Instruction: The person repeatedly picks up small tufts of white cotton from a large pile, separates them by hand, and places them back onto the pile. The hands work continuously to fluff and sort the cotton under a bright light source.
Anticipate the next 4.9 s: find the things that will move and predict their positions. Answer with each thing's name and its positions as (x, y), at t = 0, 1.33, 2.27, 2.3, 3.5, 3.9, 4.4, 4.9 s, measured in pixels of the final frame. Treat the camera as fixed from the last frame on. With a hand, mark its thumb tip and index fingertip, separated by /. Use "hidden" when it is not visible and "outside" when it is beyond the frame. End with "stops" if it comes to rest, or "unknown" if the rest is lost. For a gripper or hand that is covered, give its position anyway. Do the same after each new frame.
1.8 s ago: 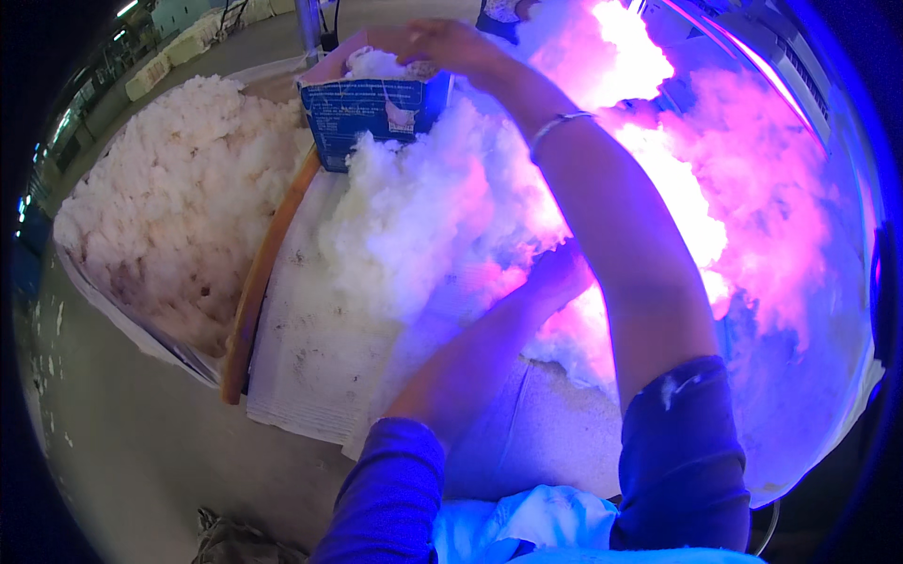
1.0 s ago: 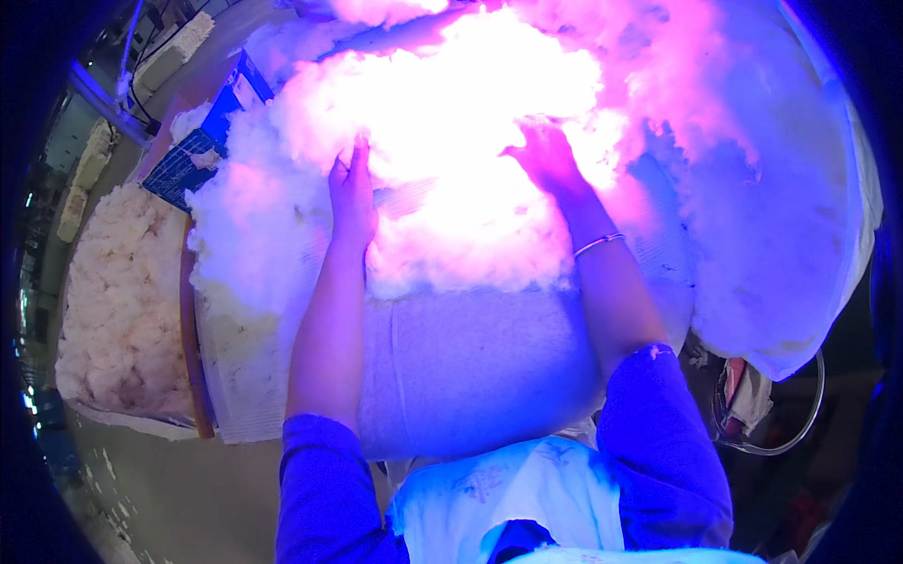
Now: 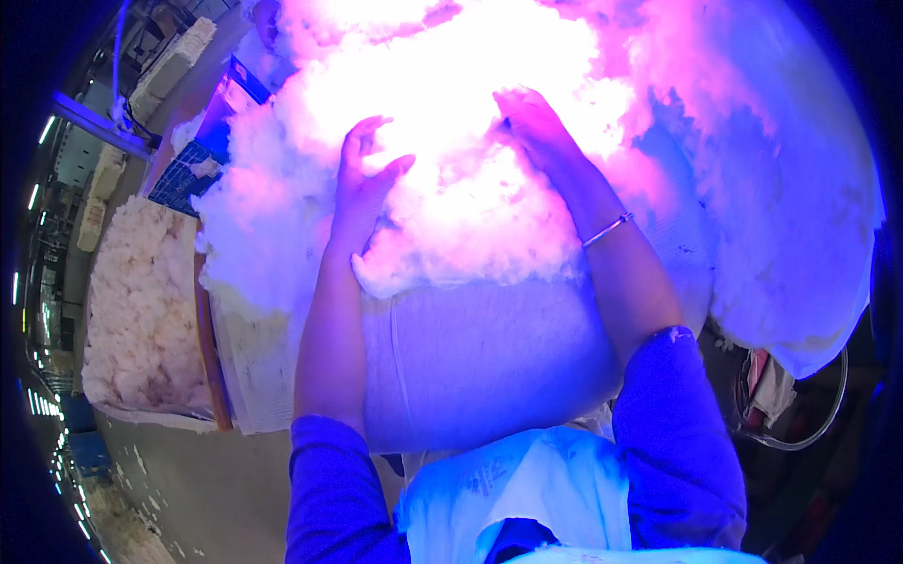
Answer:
small white cotton tuft: hidden hidden (368, 154) (368, 154) hidden (435, 177) (394, 160) (391, 159)
left hand: (410, 159)/(385, 129) (441, 168)/(401, 108) (394, 138)/(390, 139) (396, 138)/(392, 139) (438, 158)/(429, 131) (457, 181)/(452, 162) (414, 156)/(406, 148) (412, 156)/(404, 147)
right hand: (483, 98)/(485, 112) (547, 127)/(547, 131) (492, 94)/(483, 83) (472, 116)/(462, 103) (527, 84)/(515, 73) (539, 92)/(530, 81) (522, 120)/(522, 105) (473, 155)/(477, 137)

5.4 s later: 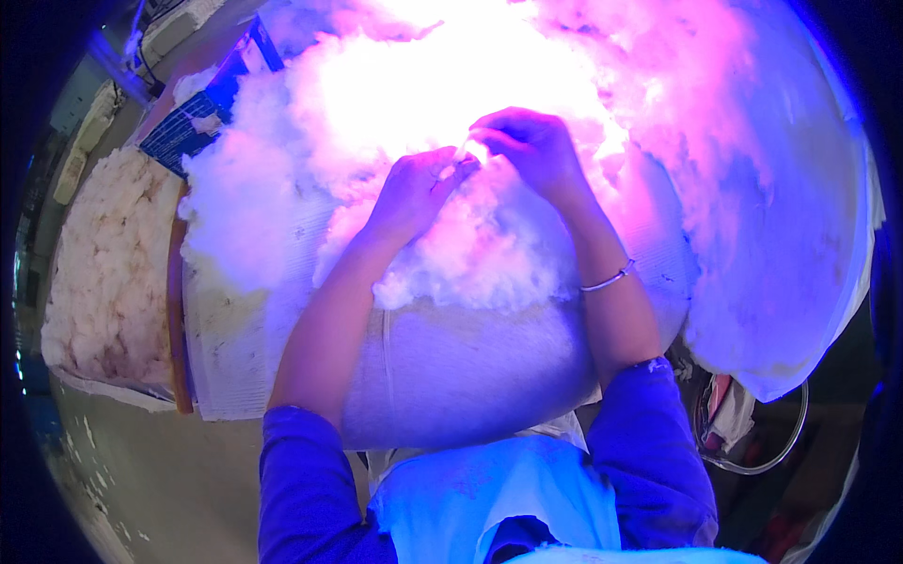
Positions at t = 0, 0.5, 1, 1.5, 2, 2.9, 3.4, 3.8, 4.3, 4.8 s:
large clump of white cotton: (451, 134) (451, 134) (451, 134) (451, 134) (478, 142) (484, 145) (486, 145) (486, 145) (490, 151) (455, 142)
small white cotton tuft: (467, 152) outside hidden hidden hidden hidden hidden hidden hidden hidden
left hand: (468, 176)/(460, 154) (476, 173)/(482, 164) (500, 182)/(499, 176) (471, 161)/(472, 144) (408, 160)/(410, 129) (437, 155)/(439, 137) (452, 164)/(466, 141) (448, 159)/(454, 136) (454, 167)/(452, 138) (390, 132)/(389, 121)
right hand: (480, 134)/(477, 127) (263, 3)/outside (220, 99)/(219, 98) (373, 23)/(372, 5) (564, 107)/(571, 103) (577, 124)/(572, 126) (527, 131)/(519, 120) (536, 121)/(526, 122) (528, 151)/(541, 111) (491, 162)/(496, 120)

